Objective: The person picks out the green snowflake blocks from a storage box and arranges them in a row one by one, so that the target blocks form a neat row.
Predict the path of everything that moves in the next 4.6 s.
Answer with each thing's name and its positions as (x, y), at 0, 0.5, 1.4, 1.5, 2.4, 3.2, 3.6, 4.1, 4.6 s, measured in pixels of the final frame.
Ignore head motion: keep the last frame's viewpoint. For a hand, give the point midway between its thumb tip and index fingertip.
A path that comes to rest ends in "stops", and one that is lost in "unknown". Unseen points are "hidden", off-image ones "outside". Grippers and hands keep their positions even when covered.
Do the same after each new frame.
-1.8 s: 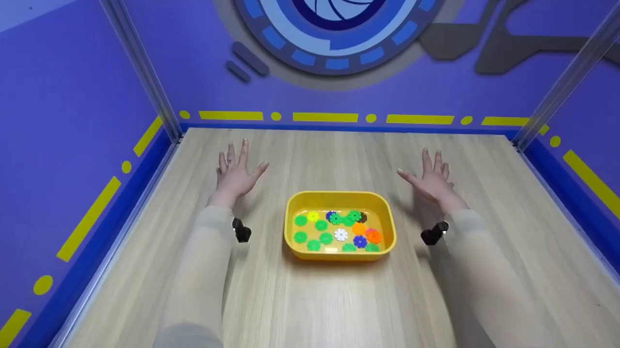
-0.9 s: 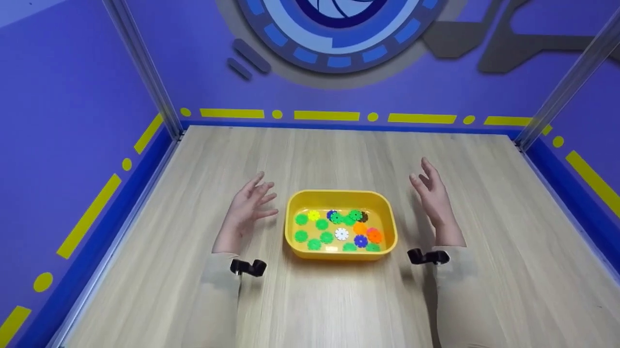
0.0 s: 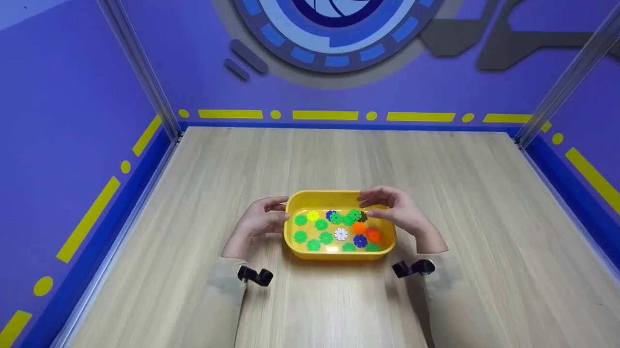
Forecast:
green snowflake block: (349, 247) (349, 247) (347, 247) (348, 246) (354, 219) (396, 189) (392, 199) stops
right hand: (367, 207) (351, 236) (348, 250) (348, 250) (362, 219) (404, 190) (399, 200) stops

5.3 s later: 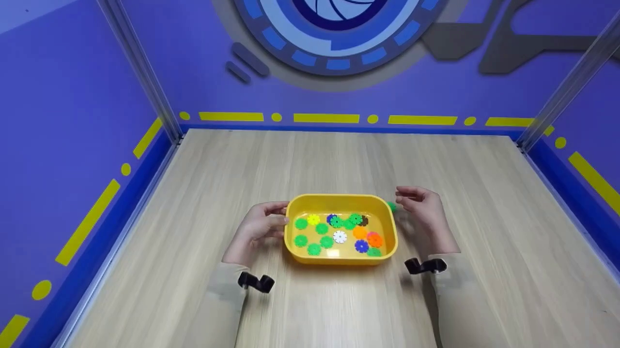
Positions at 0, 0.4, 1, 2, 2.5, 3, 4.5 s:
green snowflake block: (374, 252) (374, 252) (374, 252) hidden hidden (370, 227) (403, 197)
right hand: (400, 197) (389, 199) (369, 229) (375, 250) (374, 250) (372, 228) (410, 199)

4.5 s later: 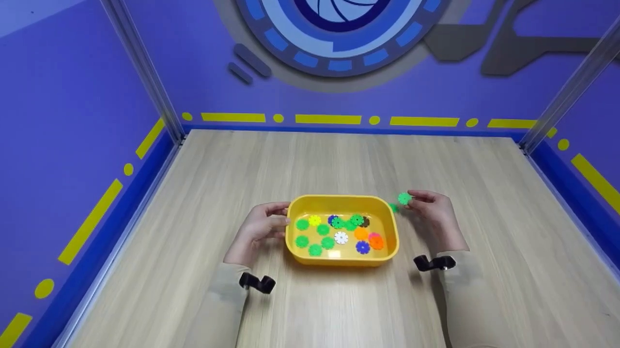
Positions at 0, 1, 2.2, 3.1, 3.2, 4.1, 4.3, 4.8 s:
right hand: (411, 200) (411, 208) (411, 195) (371, 202) (367, 205) (359, 225) (359, 229) (359, 230)

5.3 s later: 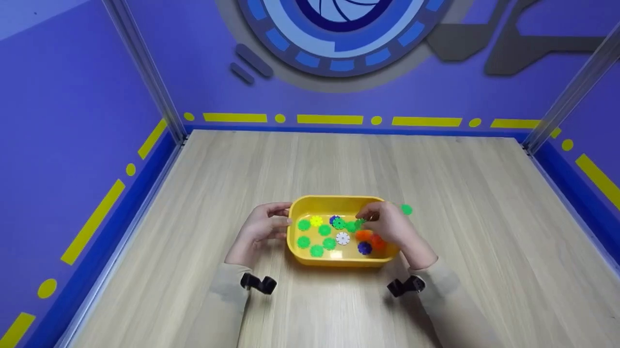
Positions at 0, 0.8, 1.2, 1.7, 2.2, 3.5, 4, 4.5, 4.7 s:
green snowflake block: (359, 223) (378, 206) (395, 197) (411, 194) (418, 202) (419, 210) stops
right hand: (363, 226) (384, 207) (401, 197) (418, 194) (425, 204) (429, 209) (426, 203) (409, 194) (396, 195)

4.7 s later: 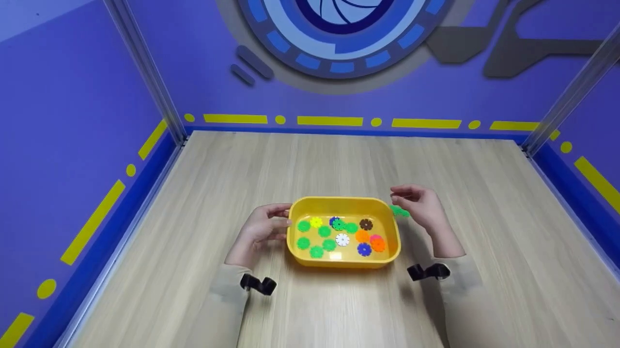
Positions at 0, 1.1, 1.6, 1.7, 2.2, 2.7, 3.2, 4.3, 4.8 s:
green snowflake block: (351, 228) (351, 228) (349, 228) (349, 228) (347, 228) (348, 229) (348, 230) (363, 211) (378, 202)
right hand: (396, 197) (353, 226) (352, 231) (353, 231) (351, 232) (352, 232) (352, 233) (370, 214) (383, 206)

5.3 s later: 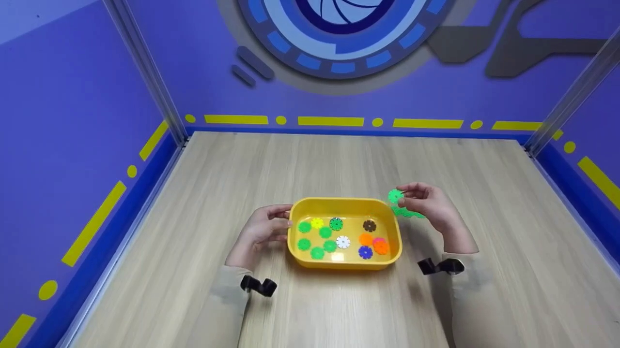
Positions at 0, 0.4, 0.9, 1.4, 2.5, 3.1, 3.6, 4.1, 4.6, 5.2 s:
green snowflake block: (395, 196) (411, 192) (427, 193) (433, 201) (433, 213) stops
right hand: (401, 199) (417, 195) (432, 194) (438, 204) (440, 213) (443, 206) (427, 197) (412, 197) (397, 199) (362, 210)

